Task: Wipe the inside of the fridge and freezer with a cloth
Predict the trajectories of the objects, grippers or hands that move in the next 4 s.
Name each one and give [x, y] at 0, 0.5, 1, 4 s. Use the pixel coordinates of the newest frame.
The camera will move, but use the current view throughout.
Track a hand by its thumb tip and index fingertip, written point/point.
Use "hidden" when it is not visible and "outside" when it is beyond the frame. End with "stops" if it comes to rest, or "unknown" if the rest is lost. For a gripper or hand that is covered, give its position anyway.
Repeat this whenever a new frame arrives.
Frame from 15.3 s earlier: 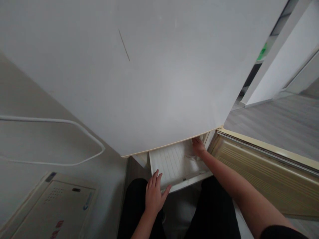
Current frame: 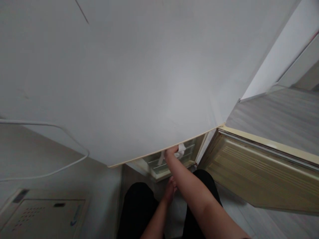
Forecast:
white plastic freezer drawer: [162, 167] [162, 167] [175, 160] [177, 175]

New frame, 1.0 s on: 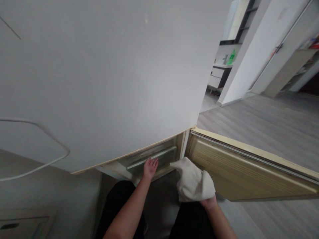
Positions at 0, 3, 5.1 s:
white plastic freezer drawer: [154, 163] [157, 178] [157, 178]
left hand: [152, 160]/[151, 160] [150, 193]/[151, 192] [150, 193]/[151, 193]

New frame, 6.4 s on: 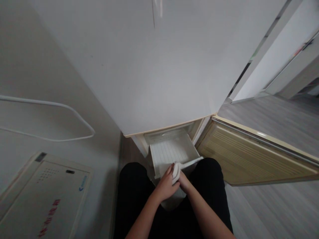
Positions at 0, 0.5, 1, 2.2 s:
white cloth: [176, 173] [171, 164] hidden [159, 155]
left hand: [180, 184]/[179, 168] [172, 180]/[178, 177] [171, 188]/[171, 174] [171, 177]/[169, 172]
right hand: [172, 170]/[170, 170] [175, 161]/[171, 168] unknown

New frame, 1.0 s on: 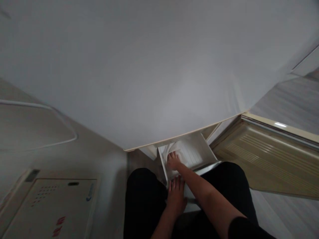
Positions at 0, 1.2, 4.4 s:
left hand: [186, 199]/[184, 181] [185, 184]/[182, 178] [178, 188]/[172, 179]

